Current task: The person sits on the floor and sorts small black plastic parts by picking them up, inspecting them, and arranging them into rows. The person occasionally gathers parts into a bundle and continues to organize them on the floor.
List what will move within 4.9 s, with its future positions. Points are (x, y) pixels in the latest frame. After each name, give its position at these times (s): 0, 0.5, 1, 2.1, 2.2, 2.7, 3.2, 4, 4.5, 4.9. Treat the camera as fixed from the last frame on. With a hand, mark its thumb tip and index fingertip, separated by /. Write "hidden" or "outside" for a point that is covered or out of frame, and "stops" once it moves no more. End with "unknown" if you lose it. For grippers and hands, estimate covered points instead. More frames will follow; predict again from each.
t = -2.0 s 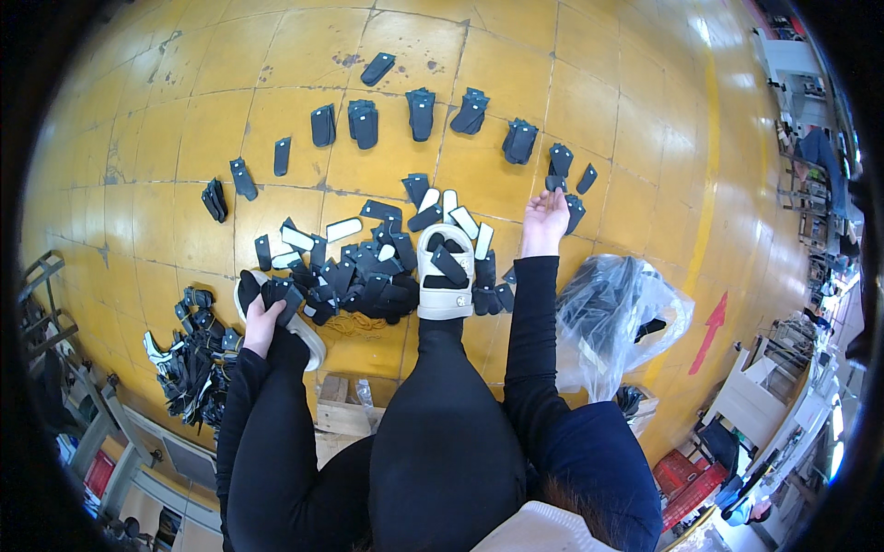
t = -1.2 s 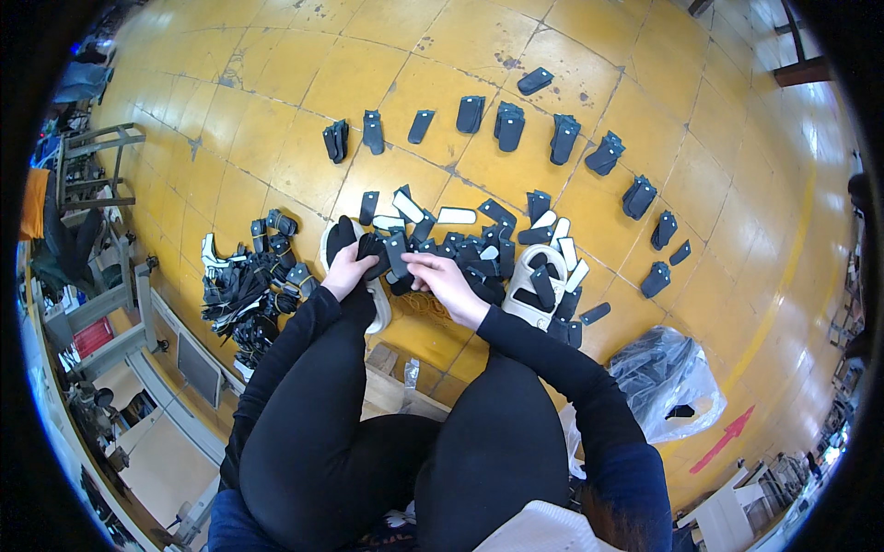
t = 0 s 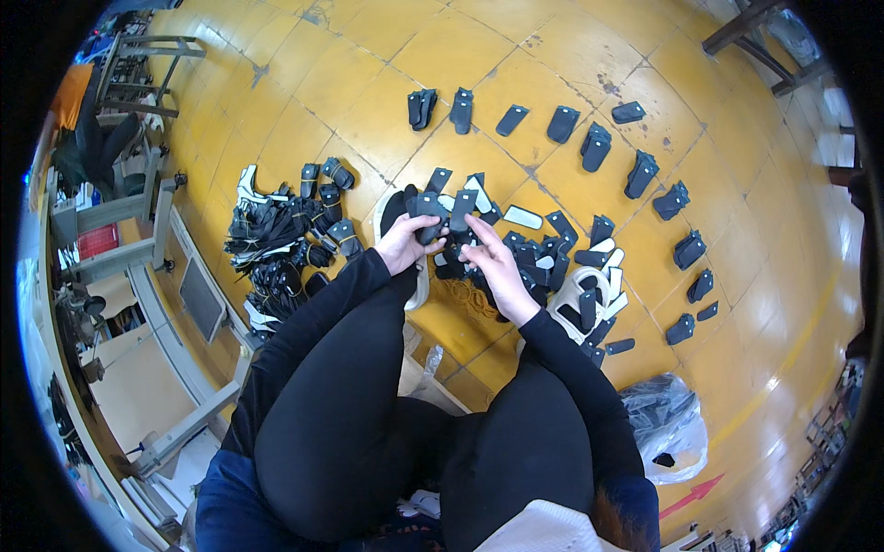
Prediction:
bunch of black tab pieces: (428, 214) (440, 217) (509, 199) (498, 249) (500, 249) (500, 245) (499, 255) (486, 236) (488, 233) (479, 221)
black tab piece: hidden hidden hidden hidden hidden (536, 259) (561, 213) (594, 149) (594, 149) hidden
left hand: (437, 220)/(438, 214) (446, 217)/(452, 211) (504, 195)/(514, 194) (496, 257)/(505, 248) (498, 257)/(506, 248) (501, 254)/(510, 244) (497, 265)/(504, 254) (482, 210)/(507, 225) (489, 222)/(503, 229) (481, 222)/(495, 219)
right hand: (466, 249)/(467, 217) (466, 252)/(463, 225) (544, 245)/(538, 219) (527, 261)/(519, 251) (532, 259)/(523, 249) (560, 259)/(549, 255) (515, 253)/(523, 244) (604, 153)/(606, 150) (512, 226)/(514, 218) (601, 144)/(603, 138)

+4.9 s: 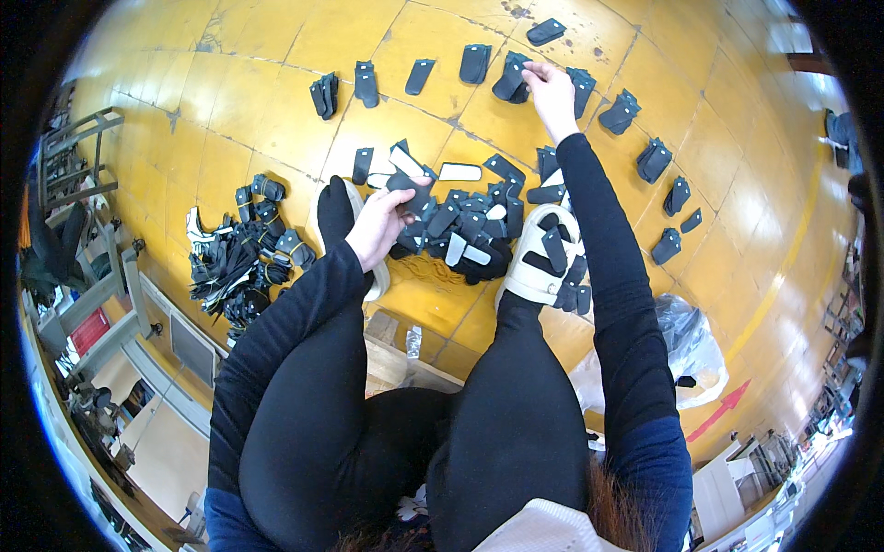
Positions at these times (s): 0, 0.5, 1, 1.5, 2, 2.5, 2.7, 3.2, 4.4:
bunch of black tab pieces: (409, 192) (422, 192) (432, 203) (433, 204) (441, 220) (438, 228) (435, 226) (436, 226) (432, 235)
left hand: (411, 193)/(426, 185) (420, 198)/(421, 188) (428, 203)/(428, 198) (427, 204)/(428, 200) (435, 223)/(433, 220) (442, 242)/(440, 239) (446, 246)/(443, 242) (446, 245)/(440, 241) (444, 237)/(426, 234)
right hand: (523, 73)/(525, 66) (456, 196)/(452, 189) (453, 200)/(452, 195) (454, 202)/(451, 198) (455, 205)/(453, 200) (452, 220)/(450, 214) (451, 221)/(447, 215) (453, 219)/(450, 213) (451, 234)/(449, 226)

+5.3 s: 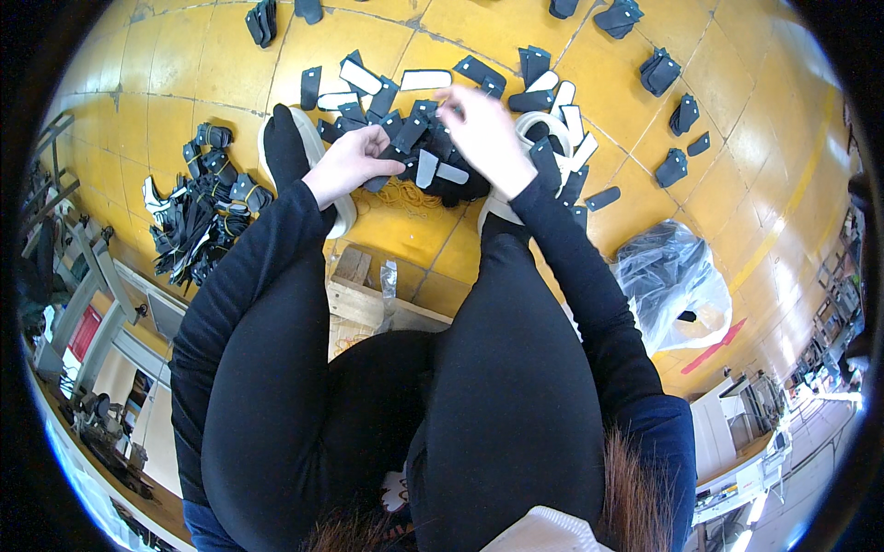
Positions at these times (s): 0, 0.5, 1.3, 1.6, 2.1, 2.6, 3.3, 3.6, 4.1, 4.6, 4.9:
bunch of black tab pieces: (387, 164) (379, 161) (358, 157) (360, 157) (369, 159) (368, 159) (361, 140) (371, 145) (378, 172) (345, 140) (353, 128)
black tab piece: hidden hidden hidden hidden hidden hidden (445, 107) (408, 137) hidden hidden hidden
left hand: (398, 166)/(385, 164) (385, 171)/(379, 164) (363, 167)/(359, 154) (365, 164)/(363, 153) (371, 165)/(375, 153) (373, 162)/(376, 150) (368, 142)/(366, 132) (368, 143)/(370, 129) (381, 171)/(389, 160) (353, 126)/(362, 123) (363, 123)/(373, 126)
right hand: (444, 113)/(444, 99) (472, 79)/(483, 68) (580, 3)/outside (564, 2)/outside (412, 85)/(411, 71) (399, 92)/(406, 85) (463, 102)/(464, 90) (425, 128)/(425, 116) (393, 172)/(396, 167) (405, 125)/(396, 113) (393, 134)/(391, 127)

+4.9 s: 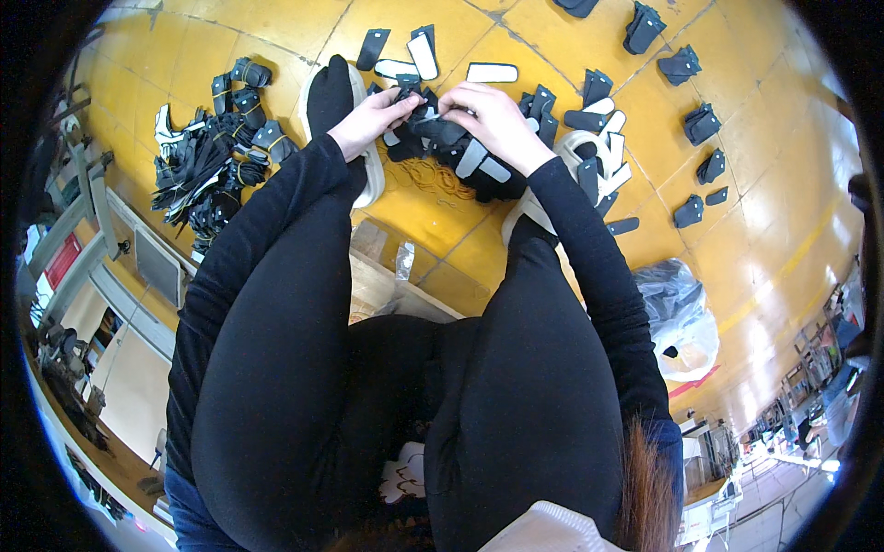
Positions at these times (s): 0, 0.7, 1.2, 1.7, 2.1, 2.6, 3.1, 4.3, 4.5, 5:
bunch of black tab pieces: (405, 99) (364, 48) (372, 36) (360, 19) (443, 69) (445, 63) (440, 66) (372, 64) (361, 62) hidden
black tab piece with white back: (423, 55) (423, 55) (437, 59) (474, 85) (502, 75) (511, 103) (479, 93) hidden hidden hidden
left hand: (418, 97)/(424, 103) (391, 49)/(369, 48) (395, 39)/(382, 42) (375, 28)/(386, 33) (452, 47)/(474, 72) (472, 83)/(478, 81) (468, 90)/(467, 85) (405, 66)/(405, 72) (393, 61)/(392, 59) (387, 103)/(390, 74)
right hand: (448, 116)/(447, 108) (464, 69)/(462, 62) (440, 46)/(440, 33) (480, 80)/(482, 68) (508, 70)/(516, 63) (500, 96)/(506, 95) (504, 106)/(491, 93) (475, 126)/(468, 99) (493, 106)/(495, 82) (505, 90)/(506, 74)

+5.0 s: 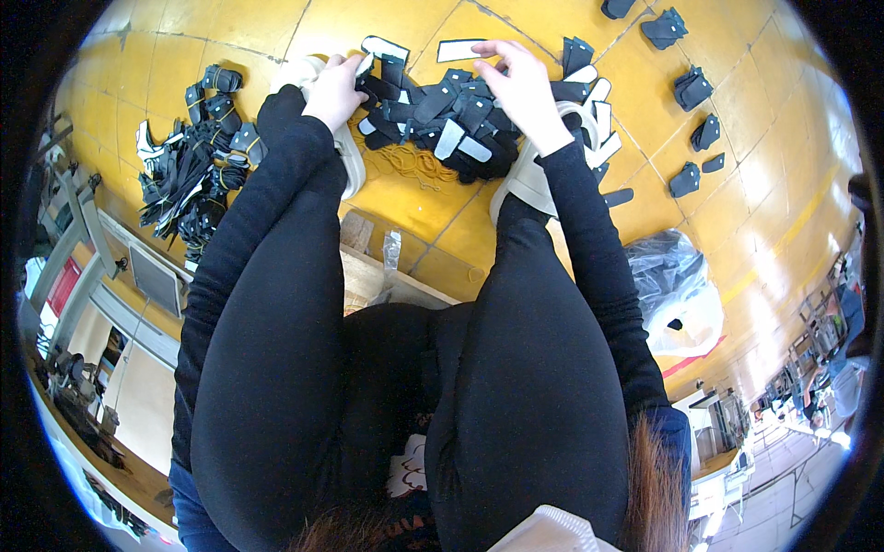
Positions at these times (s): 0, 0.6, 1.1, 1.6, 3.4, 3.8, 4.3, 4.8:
bunch of black tab pieces: hidden hidden (378, 53) (395, 64) (390, 86) (387, 81) (295, 93) (283, 110)
black tab piece: hidden hidden hidden hidden (478, 91) (472, 84) (590, 122) (566, 140)
left hand: (362, 92)/(362, 63) (381, 80)/(385, 60) (411, 65)/(410, 61) (418, 78)/(419, 65) (416, 82)/(410, 81) (414, 79)/(409, 78) (325, 93)/(310, 77) (302, 95)/(297, 93)
right hand: (479, 67)/(478, 50) (520, 68)/(518, 55) (479, 109)/(488, 102) (481, 109)/(496, 102) (506, 91)/(501, 77) (506, 82)/(501, 66) (625, 121)/(622, 105) (584, 150)/(584, 150)

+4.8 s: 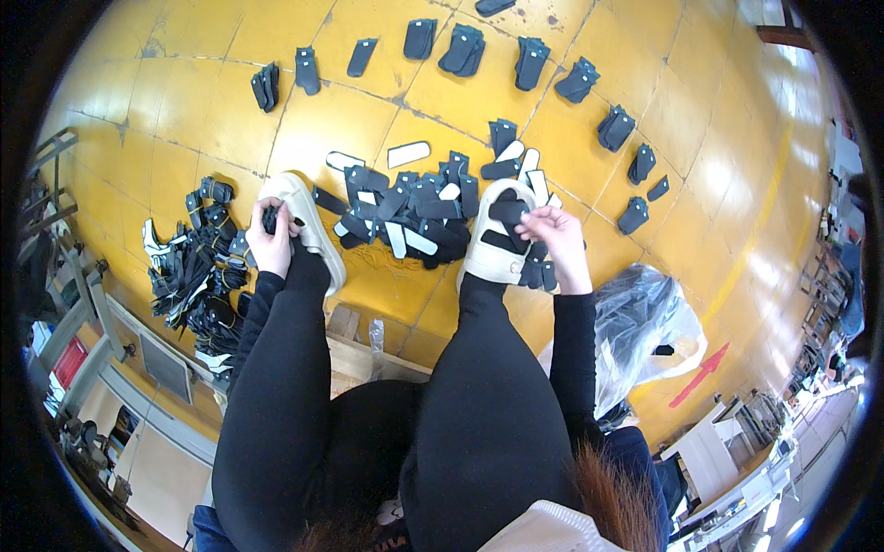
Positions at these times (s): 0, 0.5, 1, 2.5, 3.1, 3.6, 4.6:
black tab piece: (510, 213) (491, 266) (487, 275) (499, 262) (485, 217) (401, 198) (400, 256)
right hand: (526, 217)/(527, 217) (508, 266)/(510, 270) (512, 277)/(511, 282) (523, 265)/(523, 267) (471, 204)/(473, 206) (456, 190)/(457, 190) (460, 238)/(459, 238)

